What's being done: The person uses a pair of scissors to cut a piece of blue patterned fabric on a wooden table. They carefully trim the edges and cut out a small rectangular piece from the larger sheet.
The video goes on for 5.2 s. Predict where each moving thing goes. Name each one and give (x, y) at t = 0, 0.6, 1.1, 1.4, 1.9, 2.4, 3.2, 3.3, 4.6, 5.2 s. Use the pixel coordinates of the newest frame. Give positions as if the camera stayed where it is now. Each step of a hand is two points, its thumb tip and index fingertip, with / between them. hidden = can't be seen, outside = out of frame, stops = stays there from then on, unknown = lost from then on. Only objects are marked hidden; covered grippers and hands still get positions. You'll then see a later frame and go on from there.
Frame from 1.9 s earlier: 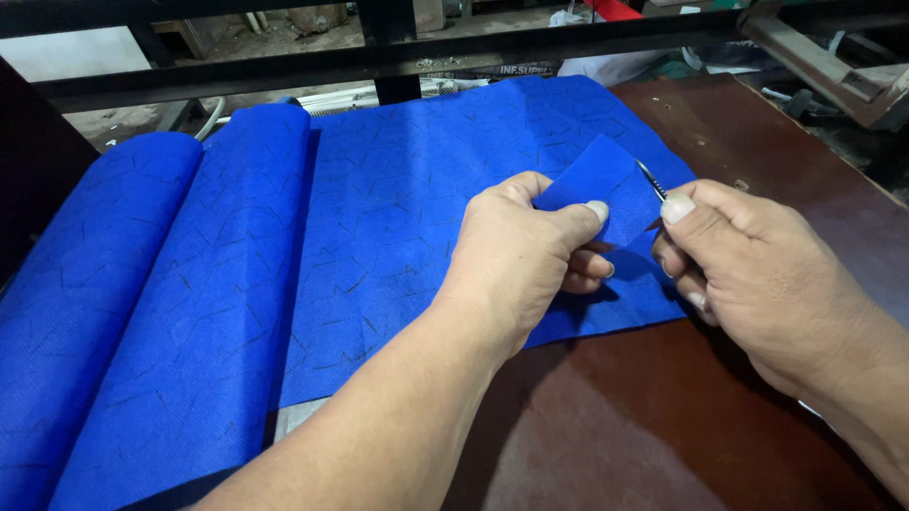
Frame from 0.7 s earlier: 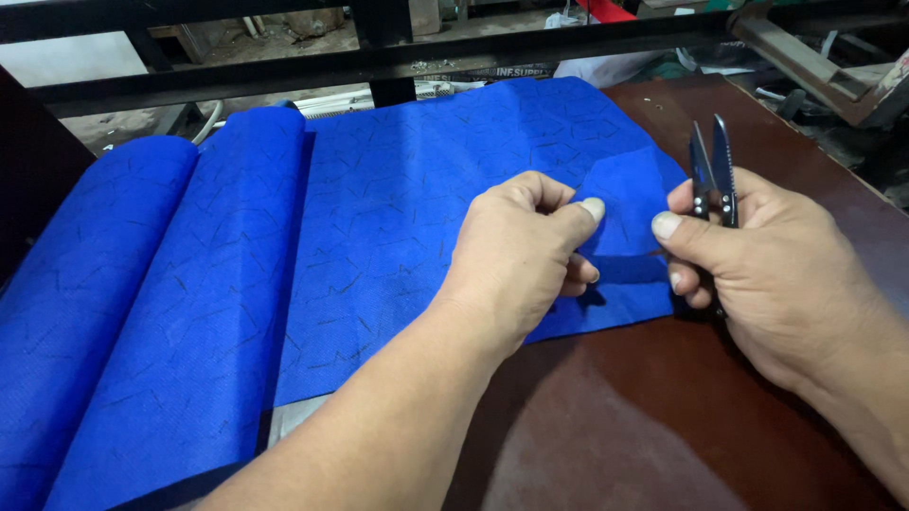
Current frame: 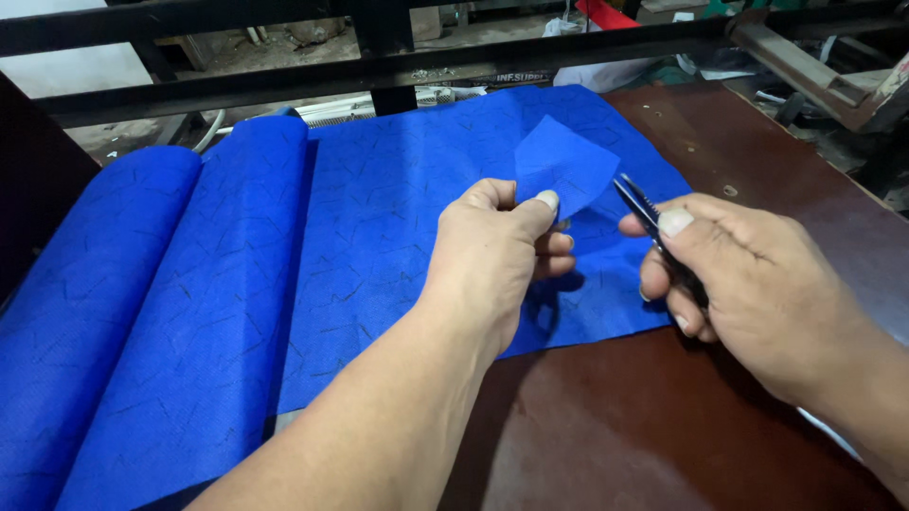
small blue fabric piece: (562, 166) (567, 164) (584, 174) (586, 174) (588, 174) (588, 174) (590, 174) (590, 174) (587, 177) (596, 182)
black thread snips: (660, 238) (659, 253) (642, 250) stops
left hand: (552, 192)/(541, 201) (548, 185)/(542, 205) (560, 185)/(555, 211) (563, 184)/(555, 212) (563, 185)/(557, 211) (564, 184)/(553, 212) (556, 179)/(554, 209) (556, 179)/(551, 210) (558, 184)/(557, 212) (565, 186)/(559, 220)
right hand: (667, 206)/(618, 235) (657, 224)/(618, 265) (644, 223)/(610, 271) stops

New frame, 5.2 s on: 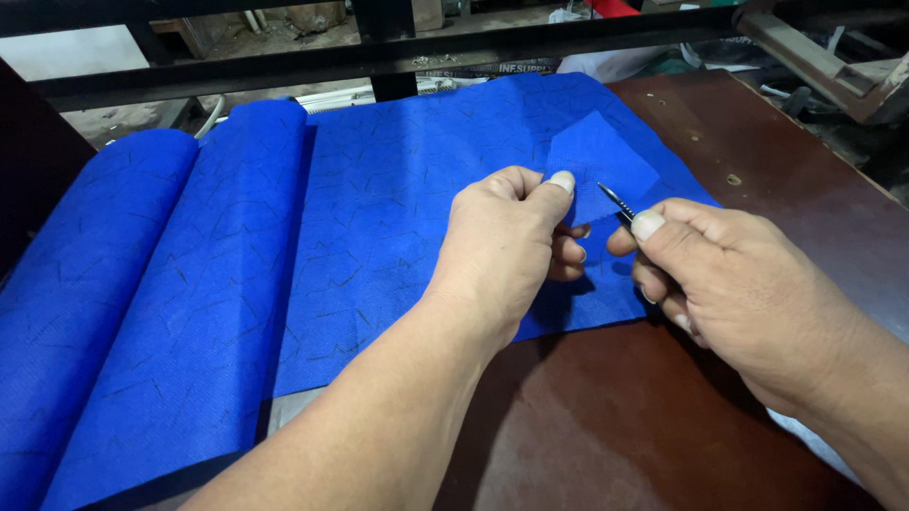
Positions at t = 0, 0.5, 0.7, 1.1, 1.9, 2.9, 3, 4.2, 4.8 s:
small blue fabric piece: (599, 169) (604, 169) (604, 170) (606, 173) (603, 173) (579, 178) (575, 179) (584, 188) (587, 194)
left hand: (567, 173)/(561, 208) (574, 178)/(566, 212) (574, 178)/(565, 212) (574, 180)/(568, 211) (574, 179)/(566, 213) (568, 193)/(559, 200) (562, 187)/(559, 197) (576, 188)/(560, 186) (579, 189)/(559, 185)
right hand: (645, 216)/(612, 259) (646, 216)/(613, 259) (644, 217)/(611, 260) (644, 217)/(615, 261) (641, 217)/(614, 262) (653, 214)/(608, 259) (650, 216)/(635, 284) (645, 213)/(603, 262) (643, 216)/(605, 269)

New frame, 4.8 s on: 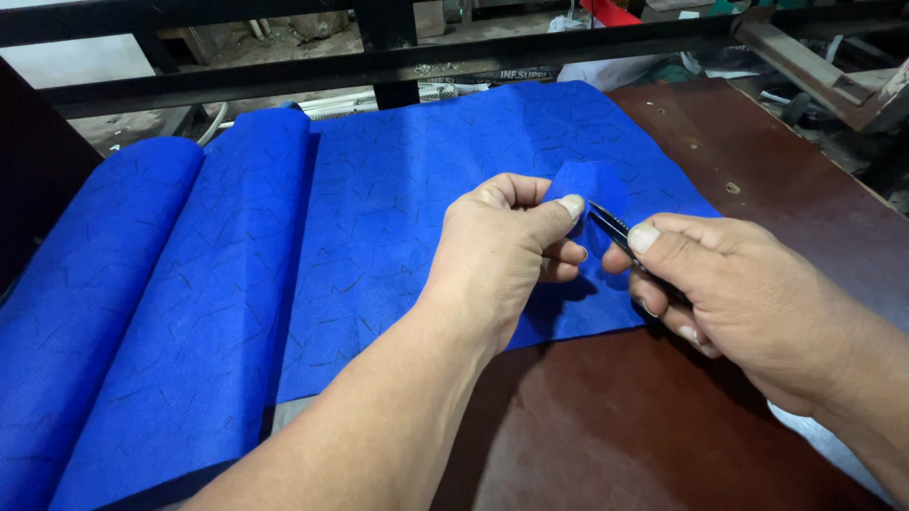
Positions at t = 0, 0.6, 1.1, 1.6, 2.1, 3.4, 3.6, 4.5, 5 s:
small blue fabric piece: (587, 202) (593, 200) (600, 196) (604, 197) (602, 201) (585, 189) (588, 186) (601, 178) (605, 182)
left hand: (579, 196)/(559, 192) (582, 202)/(569, 200) (584, 207)/(568, 203) (584, 206)/(568, 204) (584, 207)/(569, 206) (575, 213)/(561, 197) (574, 195)/(555, 211) (584, 201)/(572, 208) (589, 202)/(573, 210)
right hand: (641, 223)/(604, 276) (640, 223)/(604, 274) (637, 225)/(610, 279) (638, 229)/(608, 276) (636, 229)/(611, 282) (644, 225)/(609, 275) (642, 227)/(608, 275) (642, 226)/(607, 270) (637, 229)/(636, 284)

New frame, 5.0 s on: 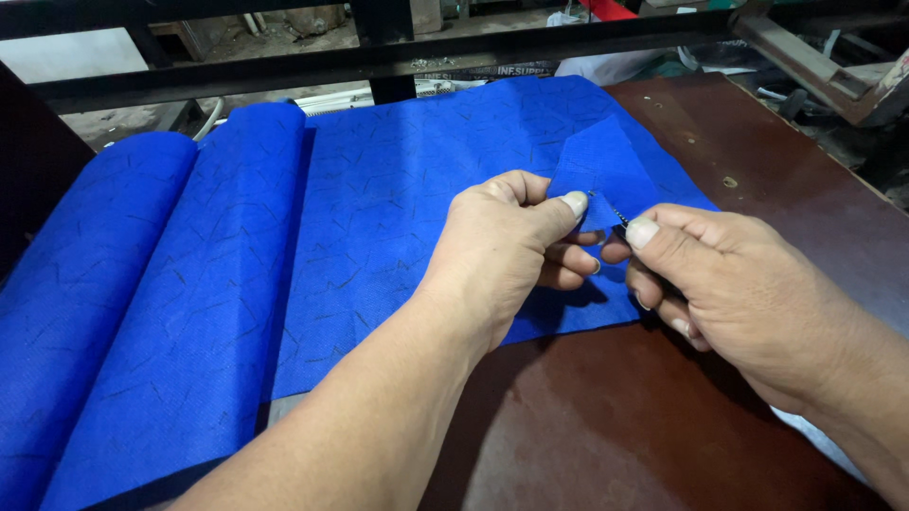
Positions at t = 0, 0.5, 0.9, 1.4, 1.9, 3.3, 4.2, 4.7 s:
small blue fabric piece: (602, 175) (602, 178) (600, 179) (585, 177) (593, 162) (587, 170) (588, 175) (575, 168)
black thread snips: (639, 244) (639, 243) (637, 245) (647, 244) (658, 243) (638, 239) (637, 240) (649, 243)
left hand: (586, 195)/(570, 203) (589, 197)/(574, 207) (588, 198)/(575, 210) (562, 183)/(554, 179) (571, 178)/(555, 186) (586, 204)/(561, 202) (586, 197)/(551, 217) (578, 192)/(544, 213)
right hand: (634, 222)/(633, 278) (633, 220)/(649, 287) (631, 220)/(651, 287) (648, 216)/(609, 258) (660, 209)/(615, 252) (638, 216)/(631, 281) (635, 219)/(617, 270) (652, 215)/(610, 253)

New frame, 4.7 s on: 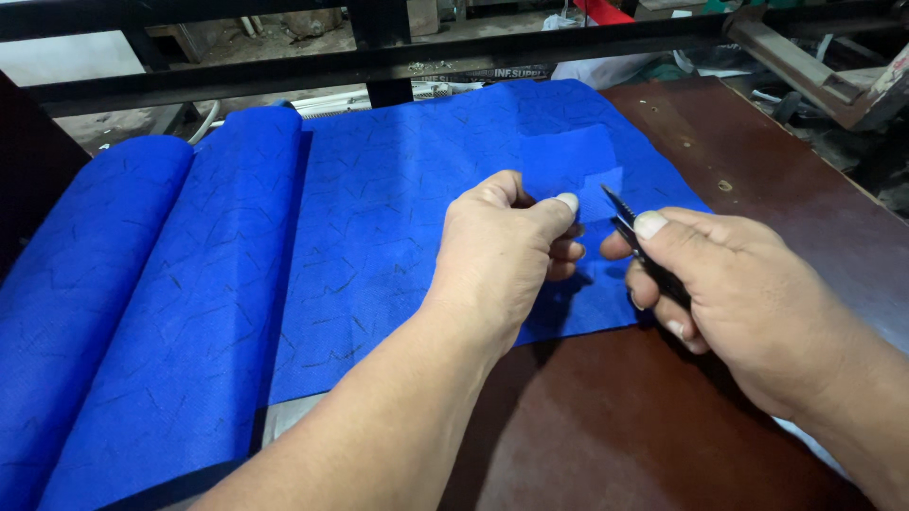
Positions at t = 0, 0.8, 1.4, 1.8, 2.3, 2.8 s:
left hand: (573, 196)/(540, 218) (586, 214)/(568, 226) (564, 196)/(554, 201) (581, 206)/(575, 217) (581, 205)/(562, 226) (587, 206)/(560, 230)

